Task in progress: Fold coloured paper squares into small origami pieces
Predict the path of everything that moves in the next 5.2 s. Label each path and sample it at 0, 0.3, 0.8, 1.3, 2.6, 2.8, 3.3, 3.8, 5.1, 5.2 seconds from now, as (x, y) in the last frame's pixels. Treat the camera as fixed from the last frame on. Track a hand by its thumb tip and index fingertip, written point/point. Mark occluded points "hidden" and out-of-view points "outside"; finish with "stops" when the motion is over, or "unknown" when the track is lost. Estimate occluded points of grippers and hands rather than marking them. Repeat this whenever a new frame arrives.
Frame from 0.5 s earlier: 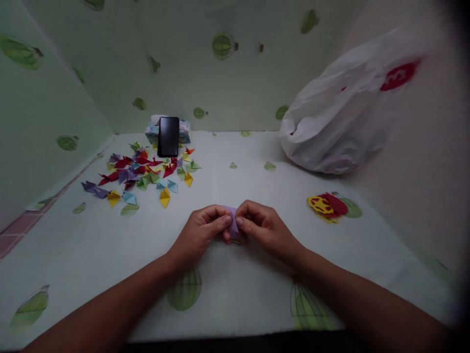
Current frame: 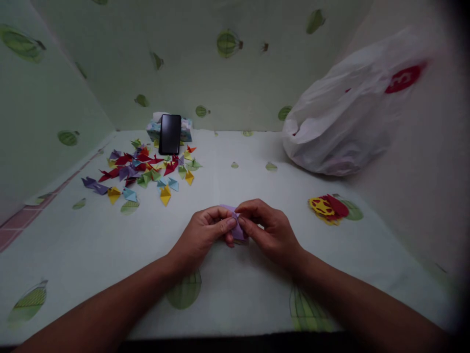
left hand: (238, 219)/(239, 223) (239, 219)/(240, 223) (239, 220)/(239, 225) (238, 219)/(238, 225) (236, 219)/(234, 224) (236, 218)/(234, 223) (233, 217)/(233, 221) (230, 215)/(228, 213) (231, 217)/(234, 218) (230, 216)/(233, 218)
right hand: (240, 220)/(236, 217) (241, 220)/(237, 219) (241, 218)/(241, 220) (243, 217)/(241, 221) (243, 219)/(240, 225) (242, 220)/(240, 225) (243, 221)/(234, 220) (245, 223)/(230, 212) (247, 221)/(236, 220) (248, 219)/(239, 220)

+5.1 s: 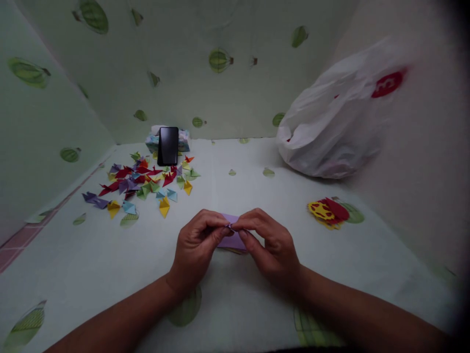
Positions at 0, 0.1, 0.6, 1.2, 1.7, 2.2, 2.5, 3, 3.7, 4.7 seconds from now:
right hand: (243, 231)/(232, 230) (245, 229)/(235, 230) (244, 232)/(229, 229) (242, 229)/(234, 226) (238, 228)/(239, 230) (237, 230)/(241, 237) (235, 230)/(236, 238) (236, 228)/(238, 238) (235, 229)/(238, 231) (236, 227)/(236, 231)

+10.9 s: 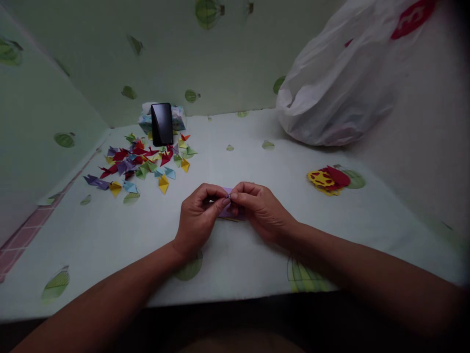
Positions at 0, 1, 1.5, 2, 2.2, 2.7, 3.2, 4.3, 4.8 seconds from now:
right hand: (228, 196)/(235, 201) (228, 197)/(232, 194) (227, 197)/(232, 196) (228, 197)/(233, 198) (227, 195)/(233, 197) (230, 191)/(234, 193) (230, 191)/(233, 190) (228, 199)/(230, 195) (229, 199)/(232, 196)

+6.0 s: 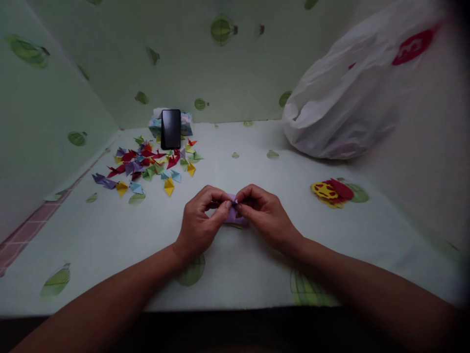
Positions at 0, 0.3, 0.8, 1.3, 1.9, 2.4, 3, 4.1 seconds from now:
purple origami crane: (234, 207) (230, 207) (232, 207) (230, 197) (233, 198) stops

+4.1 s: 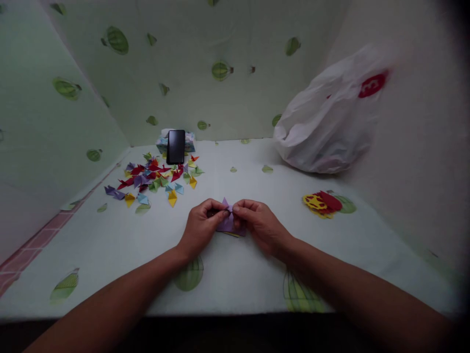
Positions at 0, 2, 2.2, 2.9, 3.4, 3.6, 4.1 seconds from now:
purple origami crane: (228, 210) (159, 196) (159, 196) (160, 194) stops
purple paper square: (232, 225) (232, 225) (232, 225) (232, 225) (230, 216) (230, 212) (228, 208)
left hand: (229, 212)/(227, 212) (160, 191)/(159, 184) unknown
right hand: (232, 208)/(235, 215) (236, 202)/(241, 208) (238, 200)/(242, 206) (231, 235)/(227, 215) (236, 230)/(228, 219) (239, 229)/(230, 218) (240, 217)/(239, 224)

